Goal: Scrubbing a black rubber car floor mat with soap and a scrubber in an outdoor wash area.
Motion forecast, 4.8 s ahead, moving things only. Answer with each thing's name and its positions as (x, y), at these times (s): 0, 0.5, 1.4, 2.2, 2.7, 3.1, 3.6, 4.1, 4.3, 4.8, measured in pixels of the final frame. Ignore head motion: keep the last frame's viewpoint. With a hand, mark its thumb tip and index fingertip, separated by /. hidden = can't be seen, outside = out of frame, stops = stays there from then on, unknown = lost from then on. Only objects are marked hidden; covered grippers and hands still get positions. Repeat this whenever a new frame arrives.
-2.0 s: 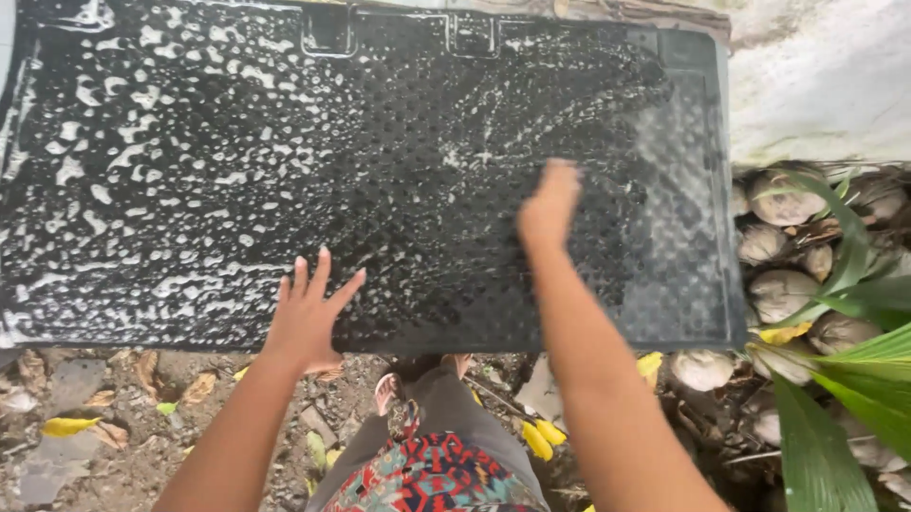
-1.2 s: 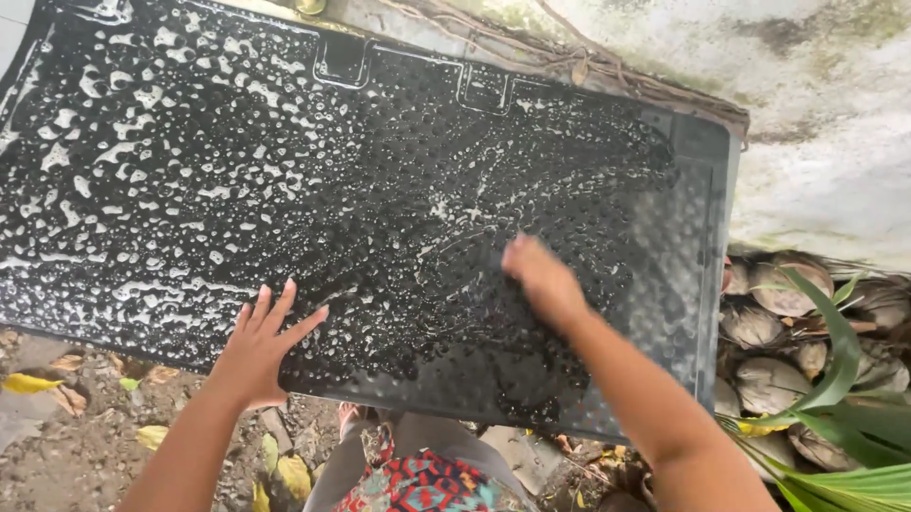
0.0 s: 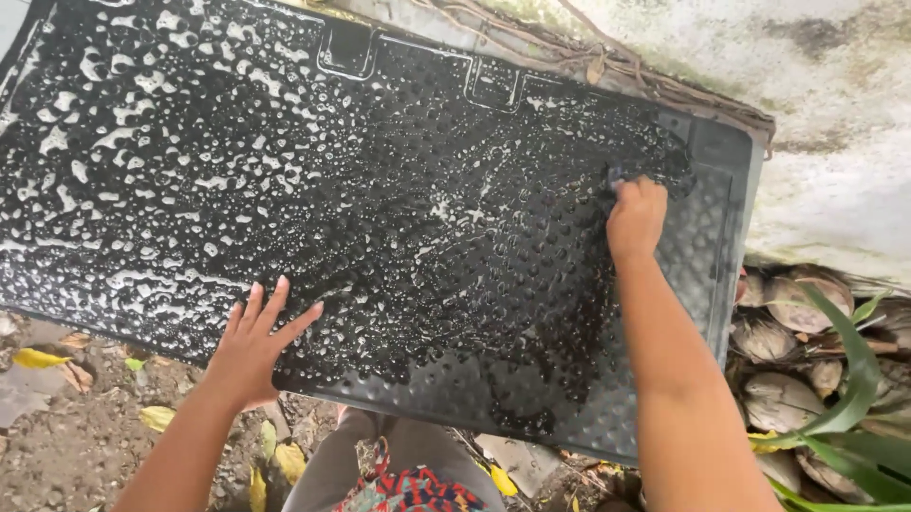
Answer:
dark blue scrubber: (618, 179) (613, 226) (358, 317) (322, 356) (356, 372) (387, 359) (502, 332) (508, 363) (510, 376) (547, 396)
left hand: (267, 388)/(318, 310) (265, 391)/(312, 306) (270, 372)/(301, 330) (275, 375)/(248, 312) (276, 377)/(237, 308) (265, 388)/(225, 311) (301, 385)/(329, 332) (424, 414)/(475, 366) (447, 420)/(486, 365) (453, 420)/(480, 365)
right hand: (621, 183)/(624, 196) (608, 239)/(606, 245) (386, 350)/(378, 352) (331, 375)/(335, 375) (361, 388)/(364, 386) (378, 387)/(379, 374) (504, 348)/(495, 353) (556, 352)/(569, 341) (502, 414)/(506, 415) (528, 423)/(537, 432)

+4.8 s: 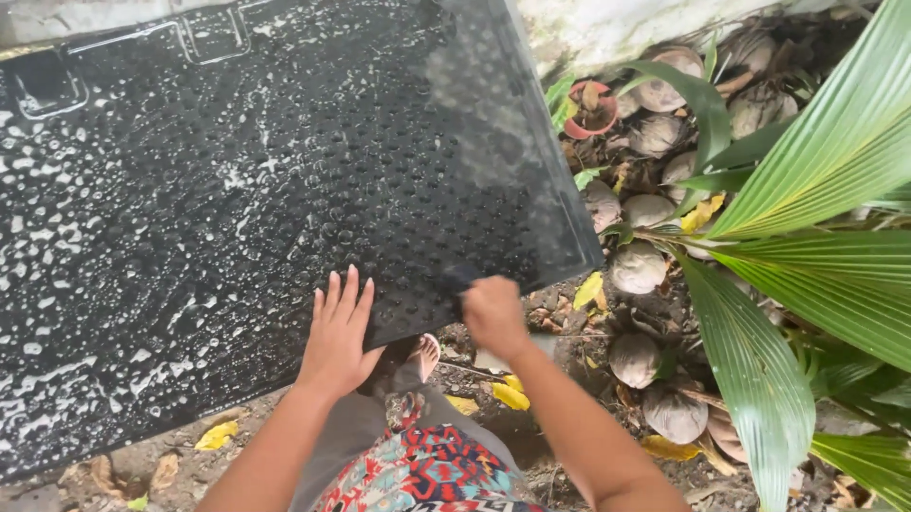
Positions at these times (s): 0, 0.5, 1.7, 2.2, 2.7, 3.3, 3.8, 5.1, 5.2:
dark blue scrubber: (467, 279) (582, 223) (558, 142) (575, 204) (461, 168) (519, 157) (554, 230) (558, 263) (546, 265)
left hand: (384, 345)/(372, 284) (382, 344)/(370, 284) (382, 359)/(376, 280) (379, 361)/(375, 279) (382, 370)/(381, 283) (215, 379)/(176, 321) (245, 418)/(210, 340) (466, 318)/(497, 236) (466, 318)/(497, 234)
right hand: (465, 311)/(475, 313) (569, 240)/(574, 245) (555, 163)/(554, 168) (571, 229)/(571, 234) (473, 185)/(474, 188) (526, 179)/(527, 177) (554, 257)/(553, 261) (574, 283)/(563, 274) (550, 291)/(544, 285)

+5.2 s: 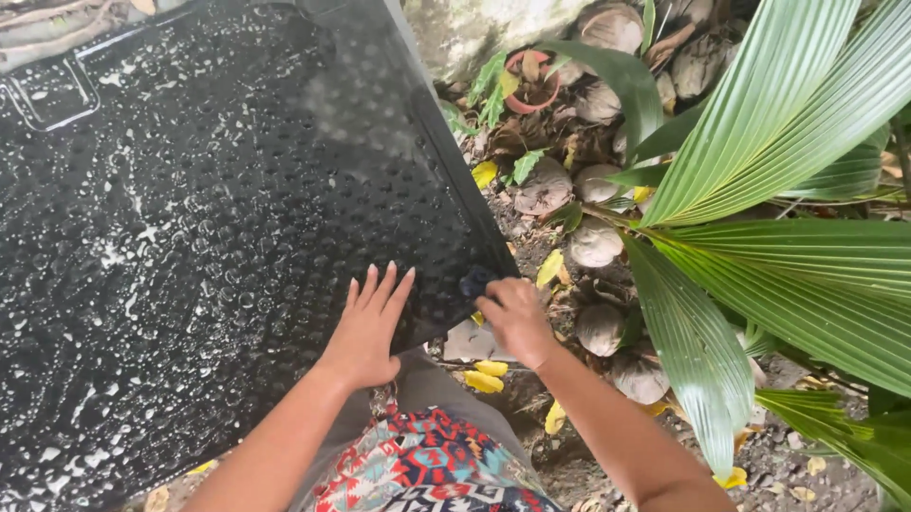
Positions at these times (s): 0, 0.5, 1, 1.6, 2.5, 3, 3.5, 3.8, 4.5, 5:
dark blue scrubber: (478, 283) (417, 312) (486, 279) (488, 231) (482, 238) (431, 111) outside (414, 72) outside outside
left hand: (390, 362)/(411, 272) (390, 362)/(410, 268) (387, 360)/(407, 265) (382, 361)/(406, 265) (388, 359)/(400, 260) (343, 254)/(289, 208) (337, 245)/(285, 198) (336, 242)/(283, 193) (333, 235)/(266, 184) (333, 242)/(283, 194)
right hand: (483, 310)/(478, 303) (419, 340)/(412, 332) (497, 300)/(492, 290) (498, 245)/(504, 237) (494, 255)/(489, 253) (423, 128)/(426, 121) outside (410, 85)/(412, 84) outside (348, 13)/(347, 8)

